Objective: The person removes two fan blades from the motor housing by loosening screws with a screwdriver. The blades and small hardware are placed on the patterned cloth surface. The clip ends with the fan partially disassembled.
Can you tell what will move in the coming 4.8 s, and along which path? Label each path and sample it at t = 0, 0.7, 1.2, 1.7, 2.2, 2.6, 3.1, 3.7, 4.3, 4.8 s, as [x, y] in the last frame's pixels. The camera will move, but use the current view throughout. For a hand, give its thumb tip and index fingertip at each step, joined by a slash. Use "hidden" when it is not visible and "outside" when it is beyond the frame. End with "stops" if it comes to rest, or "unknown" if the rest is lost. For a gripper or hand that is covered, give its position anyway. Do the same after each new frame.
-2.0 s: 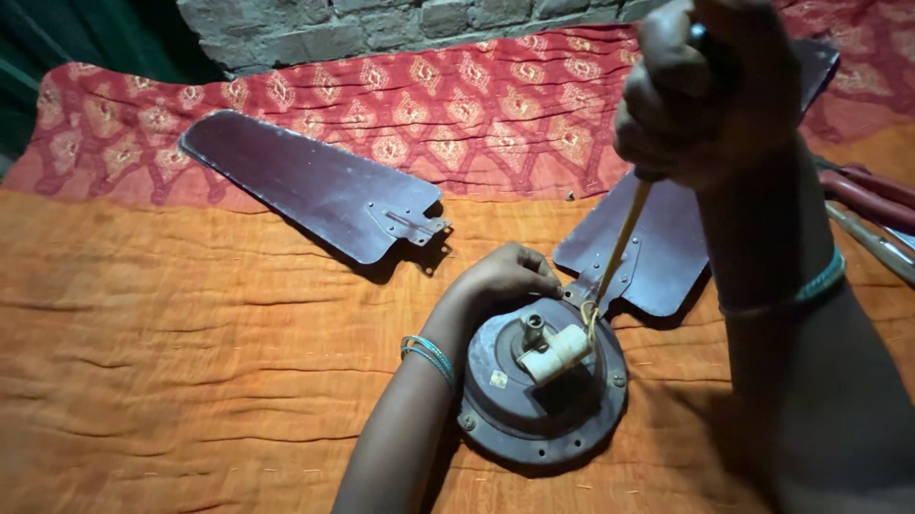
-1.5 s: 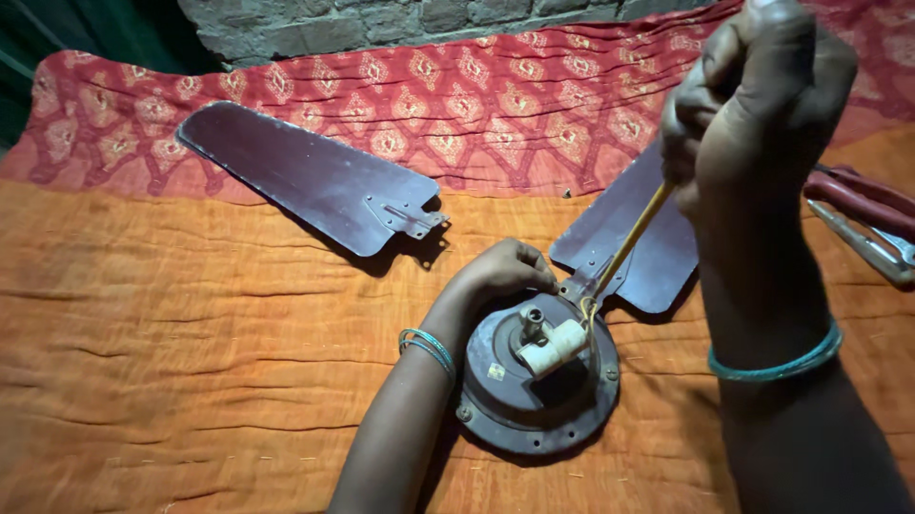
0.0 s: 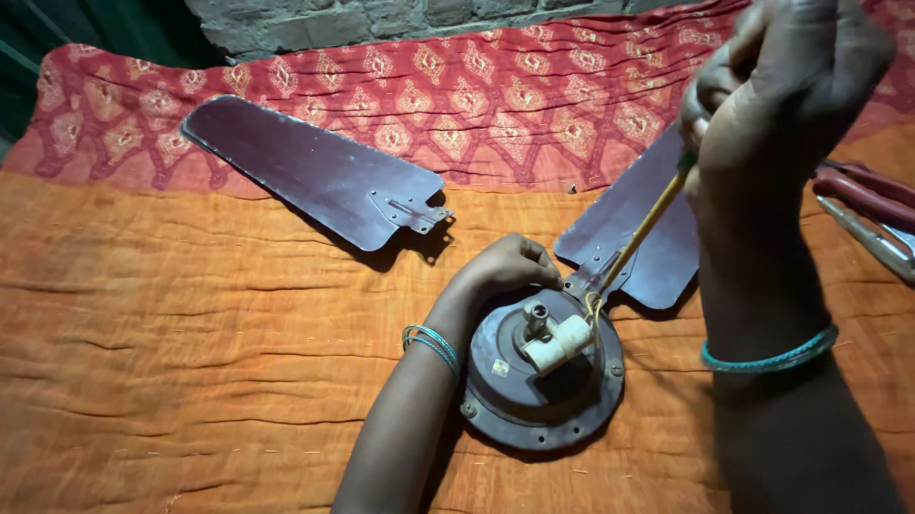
green-handled screwdriver with yellow shaft: [679, 180] [671, 175] [644, 161] [674, 186] [688, 172] [707, 173] [726, 203] [758, 195] [743, 211] [741, 220]
right hand: [816, 1]/[749, 100] outside/[778, 70] outside/[694, 44] outside/[734, 71] outside/[750, 88] outside/[814, 85] [855, 43]/[811, 101] [863, 126]/[871, 144] [844, 122]/[848, 159] [842, 137]/[843, 176]

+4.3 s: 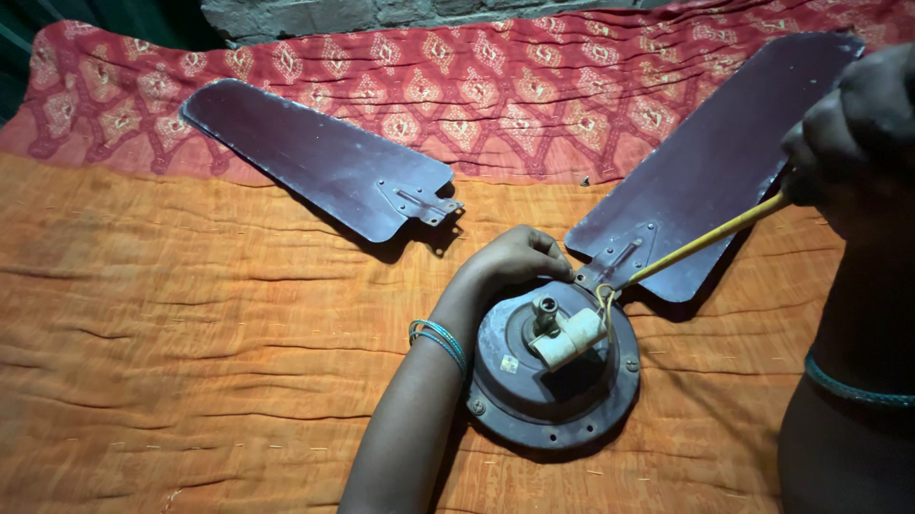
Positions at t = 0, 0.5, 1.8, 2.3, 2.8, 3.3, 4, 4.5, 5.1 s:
green-handled screwdriver with yellow shaft: [772, 204] [768, 214] [641, 149] [696, 152] [739, 164] [692, 201] [629, 183] [629, 187] [748, 156]
right hand: [890, 111]/[890, 151] [884, 128]/[880, 169] outside/[684, 24] outside/[802, 17] outside/[833, 69] [820, 10]/[757, 84] outside/[654, 81] outside/[665, 93] outside/[857, 62]

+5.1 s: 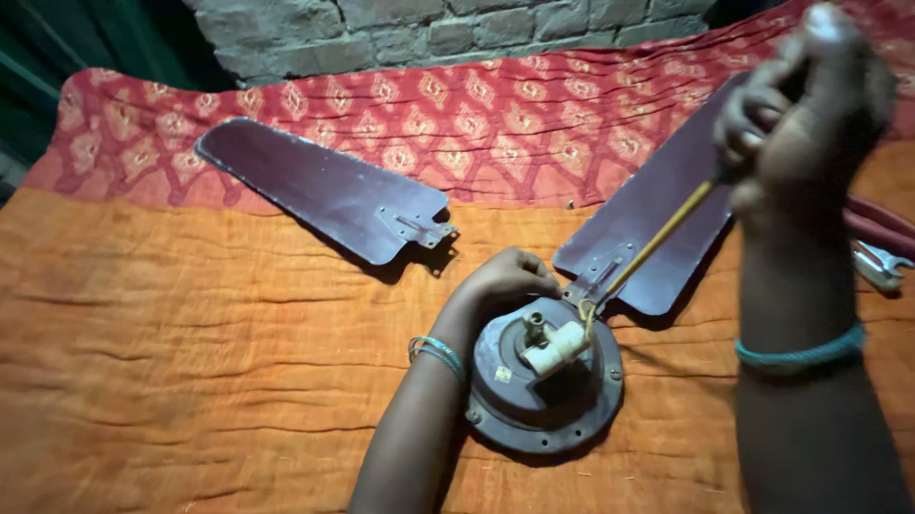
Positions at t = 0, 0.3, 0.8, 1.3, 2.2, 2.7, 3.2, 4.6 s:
green-handled screwdriver with yellow shaft: [706, 187] [837, 220] [771, 290] stops
maroon fan blade: [679, 197] [679, 197] [686, 185] [690, 177] stops
small metal screw: [569, 203] [569, 203] [569, 203] [569, 203] [567, 206] [563, 251] [566, 289] [559, 289]
right hand: [827, 49]/[790, 107] [855, 102]/[819, 136] [648, 238]/[668, 243] [619, 236]/[626, 229] [572, 213]/[564, 207] [571, 255]/[565, 256] [577, 288]/[569, 285] [573, 296]/[567, 285]

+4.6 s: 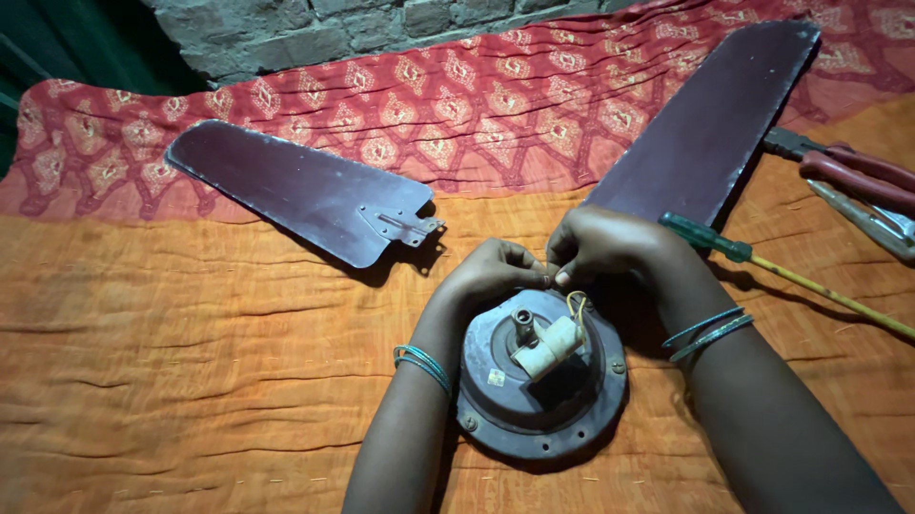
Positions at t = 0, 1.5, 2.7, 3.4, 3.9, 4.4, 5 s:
green-handled screwdriver with yellow shaft: [783, 273] [783, 273] [783, 273] [783, 273] [747, 258] [838, 364] [838, 364]
maroon fan blade: [698, 147] [716, 144] [679, 166] [675, 164] [671, 152] stops
left hand: [546, 281]/[541, 279] [559, 282]/[555, 279] [561, 291]/[556, 280] [562, 291]/[554, 285] [560, 289]/[552, 283] [554, 290]/[550, 283] [531, 275]/[535, 269]
right hand: [567, 285]/[559, 273] [593, 240]/[586, 232] [714, 144]/[763, 134] [704, 165]/[709, 172] [677, 210]/[703, 213] [675, 247]/[691, 226] [565, 284]/[546, 271]

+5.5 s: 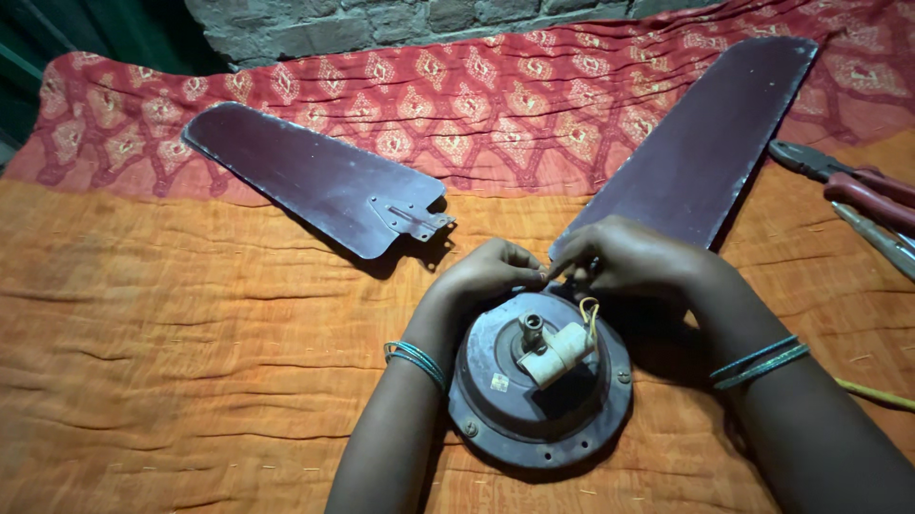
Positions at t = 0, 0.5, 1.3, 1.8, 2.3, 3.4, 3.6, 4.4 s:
right hand: [574, 297]/[550, 275] [574, 292]/[564, 281] [572, 296]/[573, 284] [581, 291]/[567, 279] [576, 296]/[568, 285] [578, 296]/[572, 283] [574, 295]/[563, 285] [572, 293]/[577, 281]

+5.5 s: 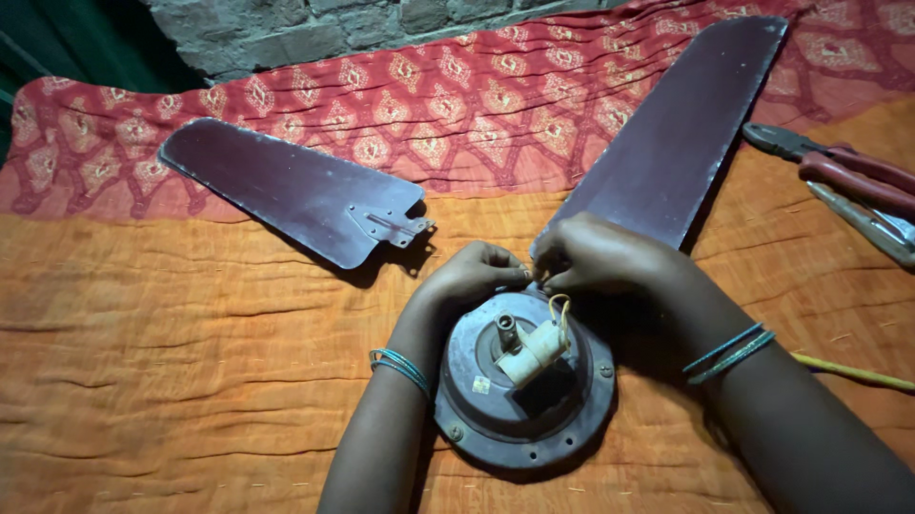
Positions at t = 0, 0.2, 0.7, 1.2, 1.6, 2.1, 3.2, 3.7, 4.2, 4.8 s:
green-handled screwdriver with yellow shaft: [809, 361] [809, 361] [809, 361] [809, 361] [809, 361] [809, 361] [711, 346] [706, 353] [697, 352] [652, 170]
right hand: [553, 291]/[548, 277] [556, 293]/[538, 287] [545, 288]/[551, 276] [557, 290]/[546, 283] [552, 287]/[551, 273] [560, 288]/[547, 283] [685, 339]/[701, 310] [677, 365]/[689, 334] [677, 358]/[684, 336] [738, 100]/[717, 84]

